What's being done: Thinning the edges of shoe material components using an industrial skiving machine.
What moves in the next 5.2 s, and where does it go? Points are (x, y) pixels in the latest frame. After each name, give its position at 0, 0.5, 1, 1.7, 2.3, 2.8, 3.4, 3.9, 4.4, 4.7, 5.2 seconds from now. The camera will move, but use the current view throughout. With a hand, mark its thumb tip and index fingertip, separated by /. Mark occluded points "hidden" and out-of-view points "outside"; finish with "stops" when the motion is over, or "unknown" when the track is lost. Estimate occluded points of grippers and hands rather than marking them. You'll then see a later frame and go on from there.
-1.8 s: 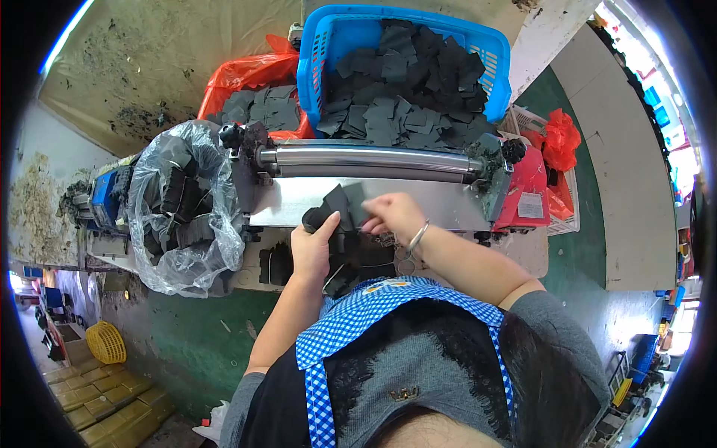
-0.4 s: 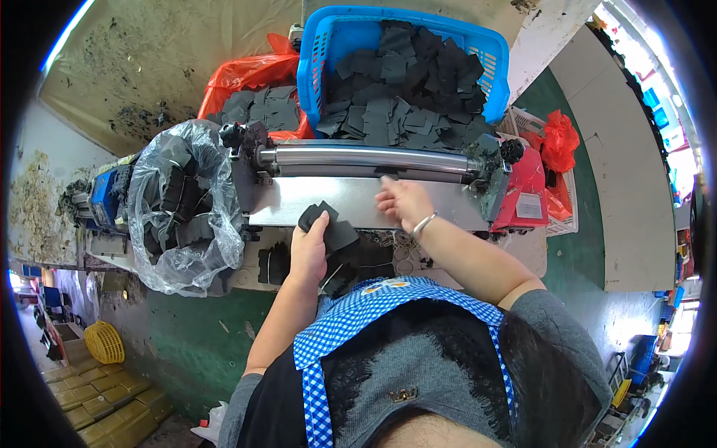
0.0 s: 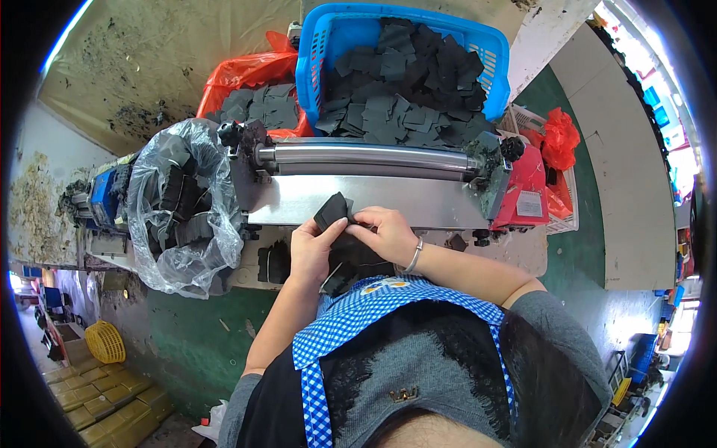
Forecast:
stack of black shoe pieces: hidden hidden hidden hidden hidden hidden (354, 246) (345, 257) (344, 237) (341, 235) (336, 226)
left hand: (342, 220)/(343, 216) (333, 219)/(326, 219) (331, 224)/(329, 235) (344, 216)/(345, 223) (341, 215)/(335, 227) (325, 222)/(324, 232) (352, 256)/(337, 228) (343, 273)/(342, 253) (351, 238)/(355, 227) (350, 241)/(355, 231) (349, 234)/(349, 225)
right hand: (354, 231)/(356, 219) (347, 231)/(348, 226) (387, 179)/(379, 190) (359, 216)/(358, 221) (369, 203)/(370, 215) (366, 216)/(366, 226) (395, 209)/(393, 217) (363, 255)/(360, 258) (358, 262)/(358, 225) (368, 259)/(368, 245) (366, 236)/(365, 238)

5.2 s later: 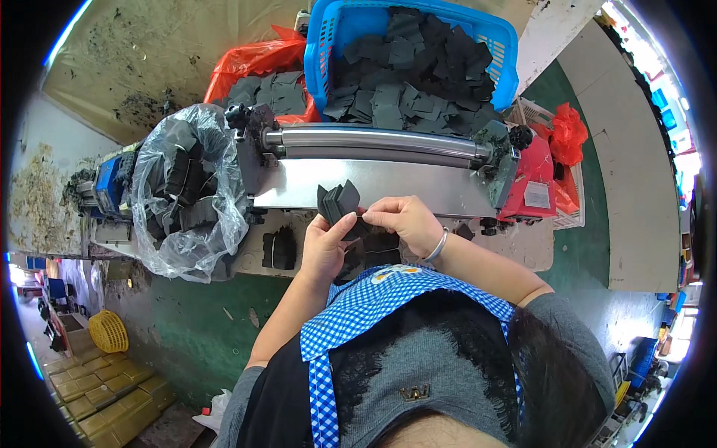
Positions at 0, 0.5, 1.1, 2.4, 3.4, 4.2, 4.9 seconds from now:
stack of black shoe pieces: (339, 206) (339, 205) (324, 199) (324, 200) (327, 197) (320, 198) (317, 198)
left hand: (352, 215)/(352, 206) (351, 214)/(349, 206) (329, 201)/(326, 195) (332, 203)/(328, 194) (338, 203)/(335, 194) (328, 201)/(327, 194) (324, 195)/(327, 192)
right hand: (369, 217)/(369, 220) (364, 217)/(360, 214) (396, 170)/(389, 179) (372, 181)/(372, 185) (350, 218)/(359, 204) (387, 173)/(377, 185) (376, 181)/(377, 190)

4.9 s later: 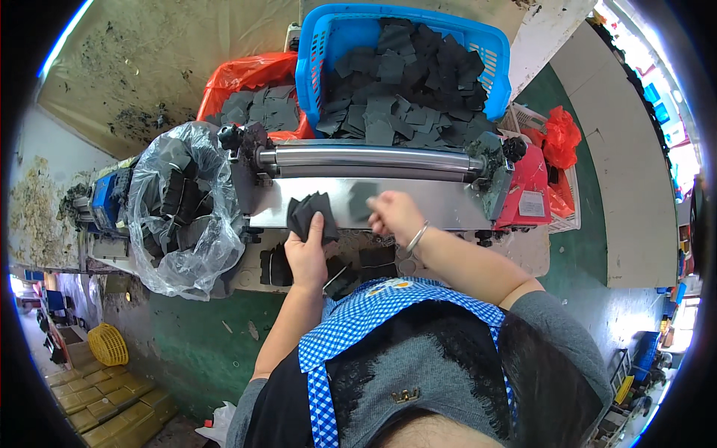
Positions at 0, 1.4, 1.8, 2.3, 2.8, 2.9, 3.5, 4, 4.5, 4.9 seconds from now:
left hand: (319, 214)/(321, 211) (336, 221)/(330, 213) (327, 219)/(322, 210) (332, 221)/(331, 215) (325, 225)/(324, 217) (323, 226)/(319, 217) (340, 234)/(330, 219) (329, 230)/(320, 216) stops
right hand: (370, 198)/(371, 207) (353, 214)/(357, 213) (380, 184)/(381, 189) (350, 218)/(355, 213) (359, 212)/(356, 220) (365, 209)/(363, 216) (353, 231)/(355, 227) (356, 217)/(356, 216) (345, 230)/(348, 222) (381, 190)/(378, 199)

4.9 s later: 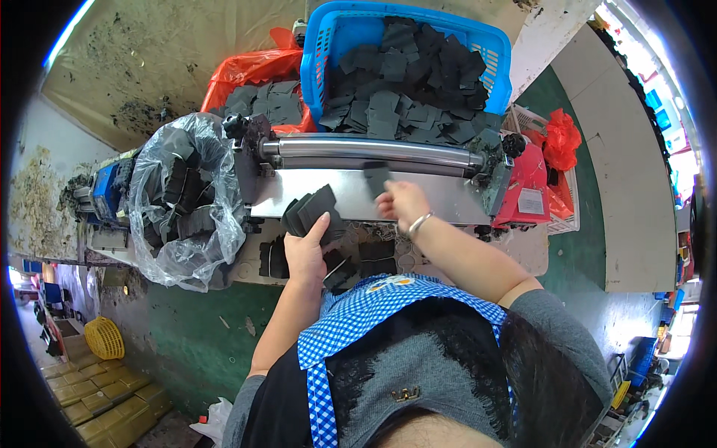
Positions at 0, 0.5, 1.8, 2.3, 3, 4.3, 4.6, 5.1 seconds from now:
stack of black shoe pieces: (313, 213) (317, 213) (324, 210) (330, 210) (310, 216) (326, 213) (319, 214) (331, 213)
left hand: (328, 216)/(320, 203) (321, 212)/(320, 206) (333, 210)/(336, 208) (341, 220)/(339, 217) (322, 216)/(324, 210) (332, 218)/(332, 212) (325, 217)/(325, 213) (336, 216)/(337, 214)
right hand: (381, 183)/(378, 192) (379, 180)/(377, 188) (348, 222)/(351, 214) (355, 218)/(357, 211) (366, 199)/(365, 213) (347, 225)/(343, 215) (387, 177)/(384, 181) (350, 217)/(347, 216)

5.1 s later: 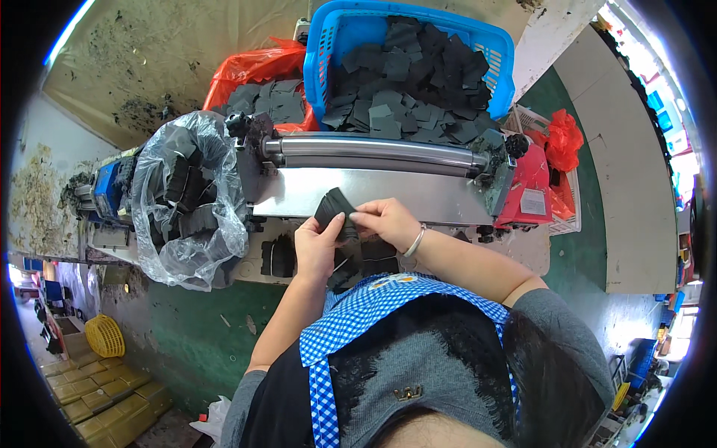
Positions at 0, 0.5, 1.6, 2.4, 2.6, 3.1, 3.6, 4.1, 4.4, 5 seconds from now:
banded bundle of black shoe pieces: (344, 268) (344, 268) (344, 268) (344, 268) (344, 268) (344, 268) (344, 268) (344, 268) (336, 266) (328, 264)
left hand: (340, 214)/(341, 212) (343, 219)/(342, 212) (346, 215)/(349, 215) (338, 207)/(338, 208) (344, 208)/(347, 211) (342, 208)/(343, 211) (333, 206)/(336, 204) (329, 227)/(328, 233) (333, 269)/(319, 266) (351, 253)/(353, 260)
right hand: (355, 215)/(351, 215) (355, 224)/(362, 222) (357, 222)/(355, 214) (384, 179)/(380, 187) (354, 215)/(351, 215) (370, 195)/(369, 202) (361, 207)/(366, 217) (376, 203)/(376, 218) (394, 189)/(394, 197) (394, 272)/(391, 249)

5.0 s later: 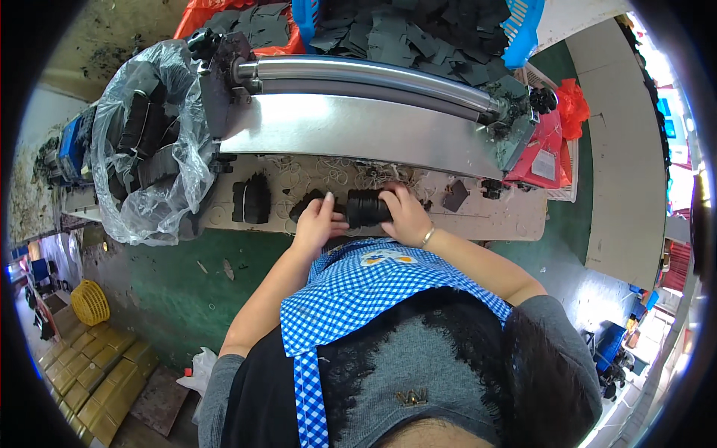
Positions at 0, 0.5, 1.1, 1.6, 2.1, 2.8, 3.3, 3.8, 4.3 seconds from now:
banded bundle of black shoe pieces: (367, 207) (349, 202) (370, 210) (382, 203) (402, 195) (334, 170) (313, 168) (298, 151) (307, 144)
banded bundle of black shoe pieces: (308, 208) (317, 215) (333, 227) (304, 189) (339, 163) (351, 172) (365, 183) stops
left hand: (336, 196)/(337, 204) (353, 215)/(327, 181) (339, 246)/(333, 200) (290, 190)/(330, 188) (350, 178)/(340, 156) (344, 164)/(354, 150) (325, 167)/(325, 150) (301, 151)/(295, 137) (318, 143)/(312, 127)
right hand: (384, 220)/(382, 194) (362, 233)/(372, 187) (380, 223)/(382, 186) (408, 195)/(381, 188) (415, 195)/(409, 190) (354, 207)/(365, 166) (356, 165)/(356, 164) (349, 123)/(352, 126) (372, 114)/(372, 126)

